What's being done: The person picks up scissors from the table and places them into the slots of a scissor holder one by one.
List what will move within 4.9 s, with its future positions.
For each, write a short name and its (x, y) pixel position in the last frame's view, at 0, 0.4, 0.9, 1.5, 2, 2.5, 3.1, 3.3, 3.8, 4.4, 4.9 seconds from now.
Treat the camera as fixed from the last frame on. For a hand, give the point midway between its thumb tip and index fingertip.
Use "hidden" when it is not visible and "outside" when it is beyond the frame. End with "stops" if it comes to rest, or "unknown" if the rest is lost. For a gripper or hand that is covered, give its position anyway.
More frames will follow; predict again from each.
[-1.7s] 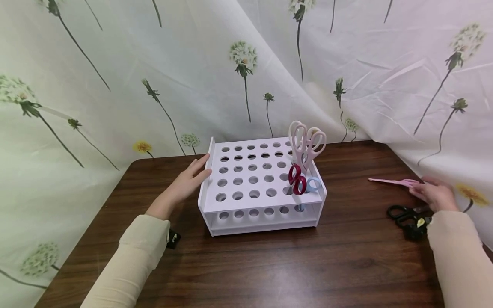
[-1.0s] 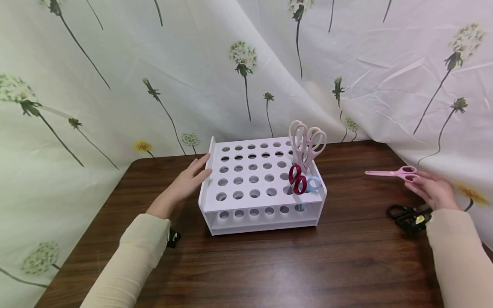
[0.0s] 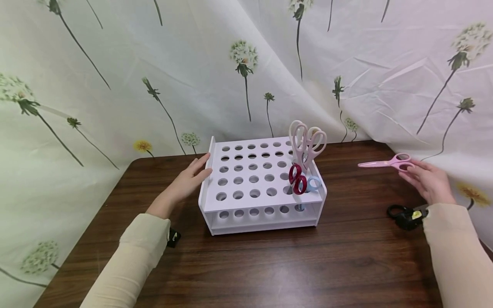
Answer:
pink scissors: (387, 163) (387, 160) (386, 160) (385, 159) (383, 154) (382, 149) (380, 140) (379, 137) (376, 128) (369, 119) (357, 116)
right hand: (397, 162) (397, 159) (396, 158) (396, 157) (394, 152) (393, 148) (392, 138) (391, 135) (389, 127) (384, 117) (371, 113)

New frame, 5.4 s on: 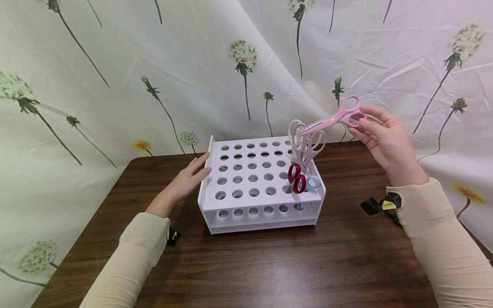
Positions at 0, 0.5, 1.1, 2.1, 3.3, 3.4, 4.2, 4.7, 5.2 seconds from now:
pink scissors: (335, 119) (308, 133) (299, 144) (295, 154) (291, 158) (290, 159) (286, 164) (282, 169) (282, 169)
right hand: (349, 114) (321, 121) (309, 128) (299, 142) (288, 154) (286, 155) (284, 162) stops

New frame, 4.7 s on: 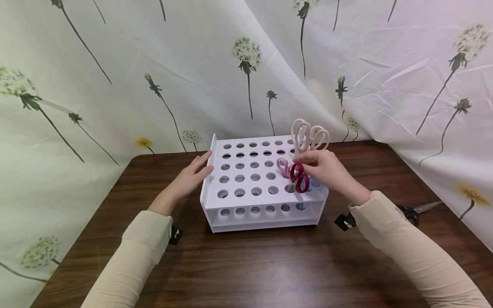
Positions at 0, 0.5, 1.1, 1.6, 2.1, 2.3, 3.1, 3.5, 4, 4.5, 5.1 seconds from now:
right hand: (287, 164) (287, 163) (296, 158) (317, 150) (341, 142) (351, 142) (387, 144) (394, 154) (394, 166) (387, 181) (380, 194)

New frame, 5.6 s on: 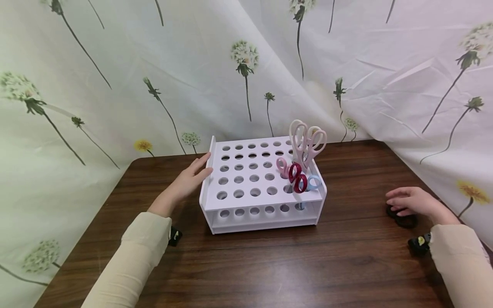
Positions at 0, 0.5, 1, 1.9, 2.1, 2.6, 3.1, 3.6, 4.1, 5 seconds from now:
black-handled scissors: (404, 214) (398, 211) (392, 199) (384, 178) (386, 173) (385, 148) (371, 146) (375, 144) (391, 143) (376, 143)
right hand: (378, 199) (375, 197) (378, 184) (389, 176) (391, 172) (392, 157) (375, 158) (374, 154) (370, 151) (364, 151)

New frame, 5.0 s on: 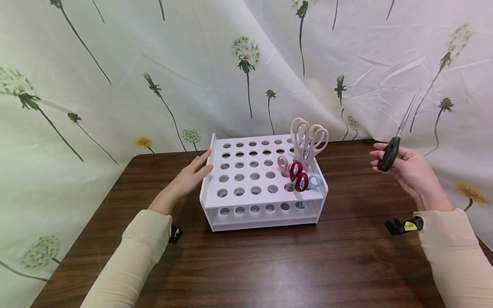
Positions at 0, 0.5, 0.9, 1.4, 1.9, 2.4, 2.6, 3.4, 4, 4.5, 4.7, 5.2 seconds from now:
black-handled scissors: (398, 135) (385, 132) (373, 133) (355, 128) (346, 123) (333, 127) (329, 132) (321, 138) (314, 146) (306, 152) (303, 161) (299, 163)
right hand: (366, 150) (363, 150) (355, 151) (348, 148) (344, 140) (334, 139) (332, 139) (329, 140) (324, 145) (315, 142) (311, 142) (305, 148)

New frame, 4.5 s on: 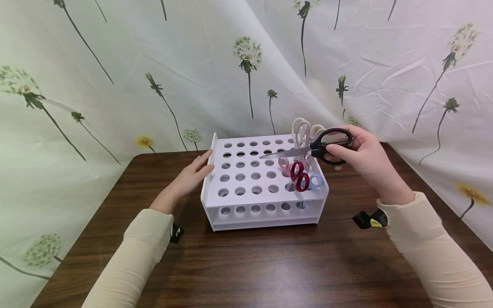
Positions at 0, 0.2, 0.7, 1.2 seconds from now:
black-handled scissors: (307, 151) (305, 160) (301, 162) (298, 167)
right hand: (316, 140) (313, 141) (306, 147) (302, 150)

